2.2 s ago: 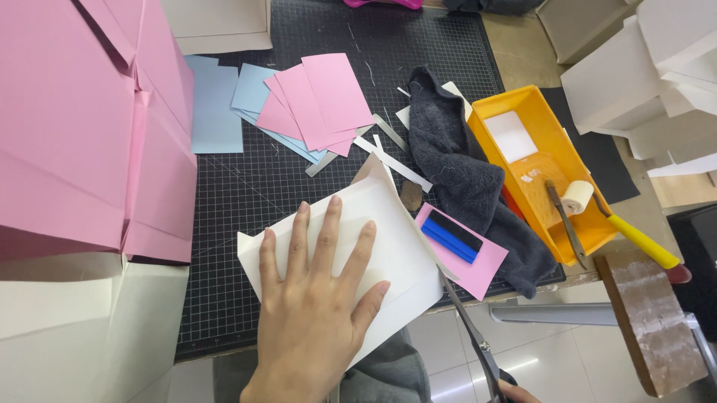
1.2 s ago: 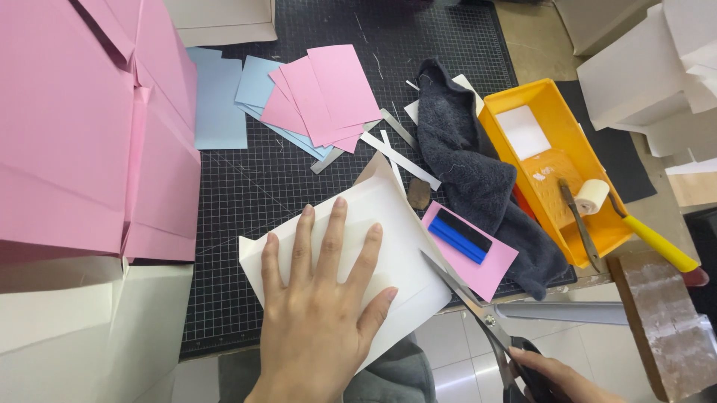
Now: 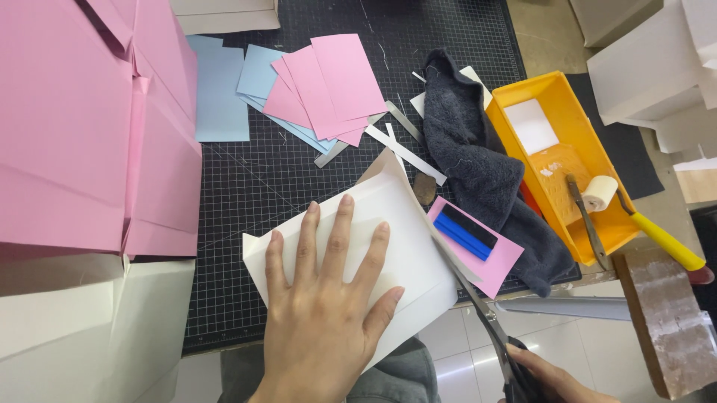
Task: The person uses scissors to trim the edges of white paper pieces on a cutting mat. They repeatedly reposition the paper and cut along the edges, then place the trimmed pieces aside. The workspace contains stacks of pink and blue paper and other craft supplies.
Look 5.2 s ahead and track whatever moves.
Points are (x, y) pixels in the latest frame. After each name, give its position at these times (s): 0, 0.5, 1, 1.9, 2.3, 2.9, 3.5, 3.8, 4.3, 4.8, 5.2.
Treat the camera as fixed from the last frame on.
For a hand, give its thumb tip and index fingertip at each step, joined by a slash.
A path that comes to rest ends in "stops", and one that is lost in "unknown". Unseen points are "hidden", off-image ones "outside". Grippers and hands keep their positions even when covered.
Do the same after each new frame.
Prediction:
white paper box: (356, 257) (355, 260) (358, 258) (359, 261) (360, 258) (361, 271) (363, 271) (365, 273) (366, 272) (376, 260) (380, 260)
black-handled scissors: (490, 318) (482, 298) (479, 287) (465, 263) (469, 261) (449, 225) (451, 224) (449, 218) (460, 216) (483, 223) (440, 235)
blue and black squeegee: (465, 232) (465, 232) (465, 232) (465, 232) (465, 232) (465, 232) (465, 232) (465, 232) (465, 232) (465, 232) (478, 222)
left hand: (401, 285)/(383, 226) (404, 286)/(385, 227) (407, 284)/(388, 226) (423, 309)/(389, 226) (423, 305)/(390, 225) (426, 310)/(391, 228) (424, 310)/(392, 230) (426, 312)/(392, 231) (426, 318)/(396, 233) (416, 338)/(411, 230) (393, 345)/(420, 234)
right hand: outside/(510, 351) (498, 398)/(503, 326) (495, 375)/(503, 320) (484, 341)/(483, 290) (500, 339)/(489, 291) (466, 298)/(463, 257) (478, 299)/(471, 253) (476, 289)/(466, 247) (478, 282)/(468, 239) (484, 274)/(487, 241) (465, 234)/(482, 203)

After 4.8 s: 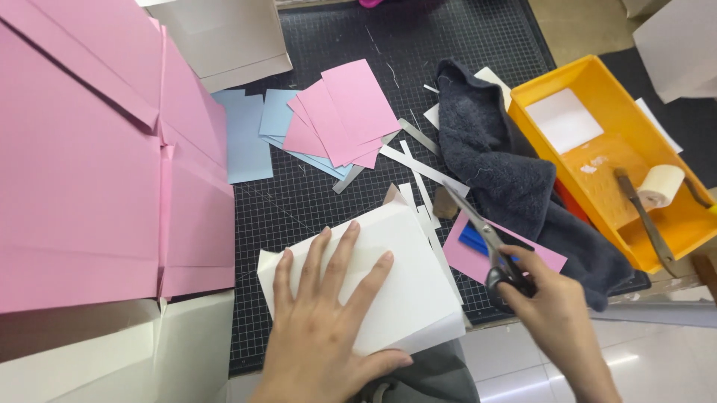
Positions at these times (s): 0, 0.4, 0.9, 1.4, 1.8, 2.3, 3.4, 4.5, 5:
white paper box: (363, 284) (357, 288) (355, 291) (353, 287) (355, 290) (357, 285) (350, 255) (350, 234) (349, 234)
black-handled scissors: (488, 235) (446, 249) (446, 249) (446, 249) (446, 249) (446, 249) (446, 251) (452, 335) (454, 334)
blue and black squeegee: (488, 243) (491, 232) (500, 205) (458, 351) (429, 201) (483, 277) (490, 252) stops
pink paper card: (504, 252) (504, 252) (521, 213) (507, 211) stops
left hand: (413, 361)/(390, 254) (387, 369)/(399, 257) (385, 369)/(396, 261) (381, 357)/(393, 255) (382, 361)/(391, 258) (384, 359)/(376, 249) (402, 314)/(359, 219) (378, 284)/(343, 194) (375, 282)/(343, 193)
right hand: (501, 288)/(502, 252) (483, 244)/(499, 210) (491, 214)/(494, 189) (471, 361)/(446, 319) (426, 206)/(421, 166) (496, 293)/(484, 247) (451, 289)/(450, 259) (473, 363)/(467, 365) (468, 373)/(466, 362)

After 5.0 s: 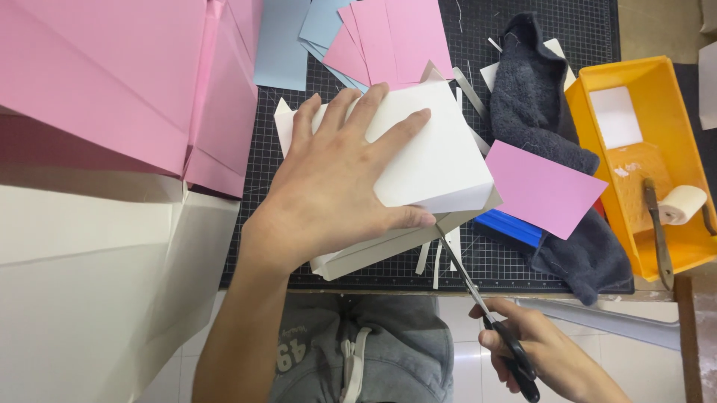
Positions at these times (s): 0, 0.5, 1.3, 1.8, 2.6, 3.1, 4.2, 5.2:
white paper box: (388, 170) (396, 166) (402, 155) (387, 147) (448, 94) (465, 72) (423, 169) (436, 170)
black-handled scissors: (475, 293) (451, 335) (349, 337) (363, 352) (537, 301) (526, 302) (466, 310) (469, 309)
left hand: (436, 221)/(424, 114) (443, 215)/(424, 111) (449, 197)/(418, 100) (447, 190)/(405, 70) (400, 234)/(377, 208) (434, 125)/(442, 135) (407, 247)/(410, 247) (416, 242)/(418, 246)
right hand: (478, 333)/(470, 323) (502, 385)/(471, 333) (345, 371)/(337, 375) (363, 401)/(358, 382) (542, 354)/(497, 305) (517, 348)/(487, 308) (474, 333)/(455, 347) (462, 335)/(468, 358)

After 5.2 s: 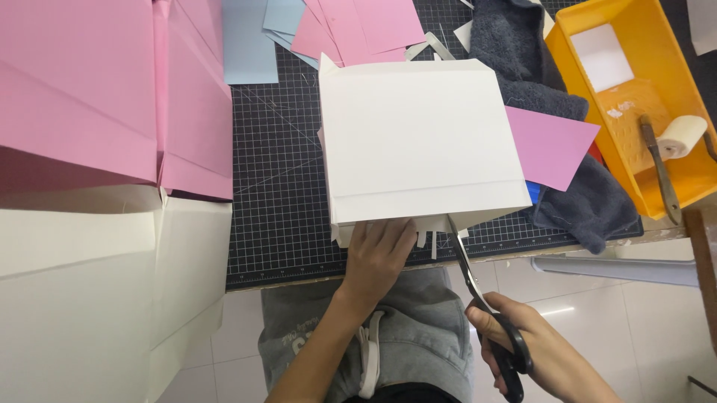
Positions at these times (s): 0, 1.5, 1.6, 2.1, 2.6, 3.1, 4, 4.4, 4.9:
white paper box: (419, 146) (418, 136) (419, 133) (418, 124) (419, 126) (415, 127) stops
black-handled scissors: (470, 282) (374, 312) (372, 306) (369, 296) (370, 300) (375, 303) (375, 298) (376, 299) (377, 309)
left hand: (410, 222)/(412, 226) (430, 163)/(493, 98) (410, 158)/(492, 88) (421, 147)/(489, 76) (418, 137)/(492, 61) stops
right hand: (468, 308)/(478, 330) (365, 315)/(369, 343) (356, 321)/(355, 339) (366, 305)/(356, 339) (355, 318)/(362, 344) (359, 321)/(370, 348) (365, 314)/(372, 345) (364, 317)/(376, 344) (356, 335)/(364, 351)

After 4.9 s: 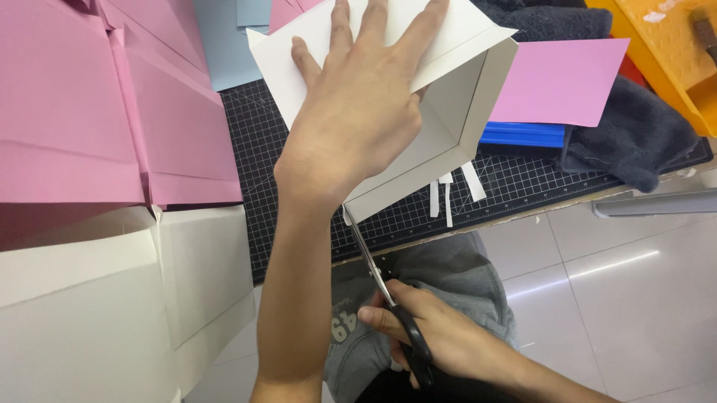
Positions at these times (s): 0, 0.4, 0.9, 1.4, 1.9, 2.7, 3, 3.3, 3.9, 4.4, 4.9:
white paper box: (381, 87) (366, 78) (400, 134) (340, 122) (334, 98) (332, 97) (336, 94) (336, 100) (340, 93) (335, 93) (341, 77)
black-handled scissors: (380, 282) (403, 301) (546, 291) (460, 253) (466, 229) (472, 234) (427, 291) (377, 277) (364, 281) (367, 287) (416, 309)
left hand: (378, 95)/outside (332, 26)/outside (319, 47)/(338, 26) (346, 184)/(397, 83) (360, 160)/(383, 52) (354, 153)/(380, 49) (348, 147)/(376, 46) (347, 166)/(382, 57) (342, 157)/(380, 42) (345, 151)/(375, 42) (238, 35)/outside
right hand: (360, 309)/(373, 323) (399, 350)/(404, 335) (586, 345)/(529, 320) (475, 275)/(458, 294) (472, 239)/(464, 271) (465, 267)/(485, 280) (453, 323)/(424, 337) (370, 302)/(388, 321) (338, 289)/(354, 317) (339, 311)/(362, 312) (414, 352)/(414, 336)

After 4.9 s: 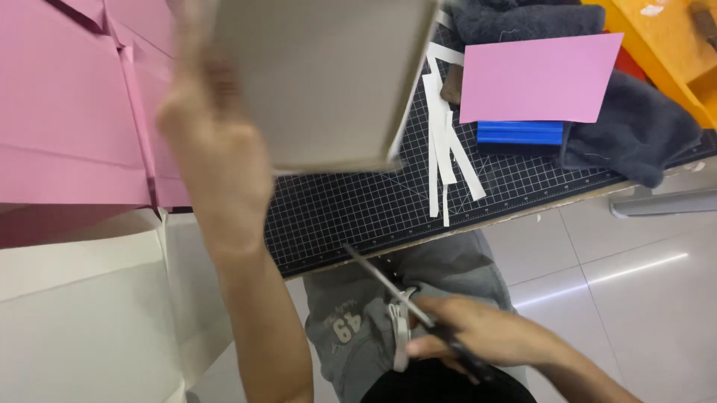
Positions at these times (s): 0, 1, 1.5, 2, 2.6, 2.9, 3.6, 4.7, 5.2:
white paper box: (319, 78) (334, 106) (322, 88) (320, 82) (322, 79) (323, 79) (319, 89) (348, 118) outside
black-handled scissors: (410, 307) (451, 272) (444, 233) (444, 224) (444, 222) (453, 227) (318, 265) hidden hidden
left hand: (216, 42)/outside (377, 170)/(362, 67) (346, 127)/(345, 26) (343, 120)/(341, 17) (348, 116)/(344, 16) (346, 117)/(343, 15) (352, 123)/(337, 20) (361, 90)/(313, 43) outside
right hand: (406, 349)/(410, 334) (431, 300)/(460, 309) (434, 257)/(461, 277) (440, 245)/(458, 282) (434, 248)/(465, 276) (441, 260)/(465, 272) (303, 261)/(314, 301) unknown

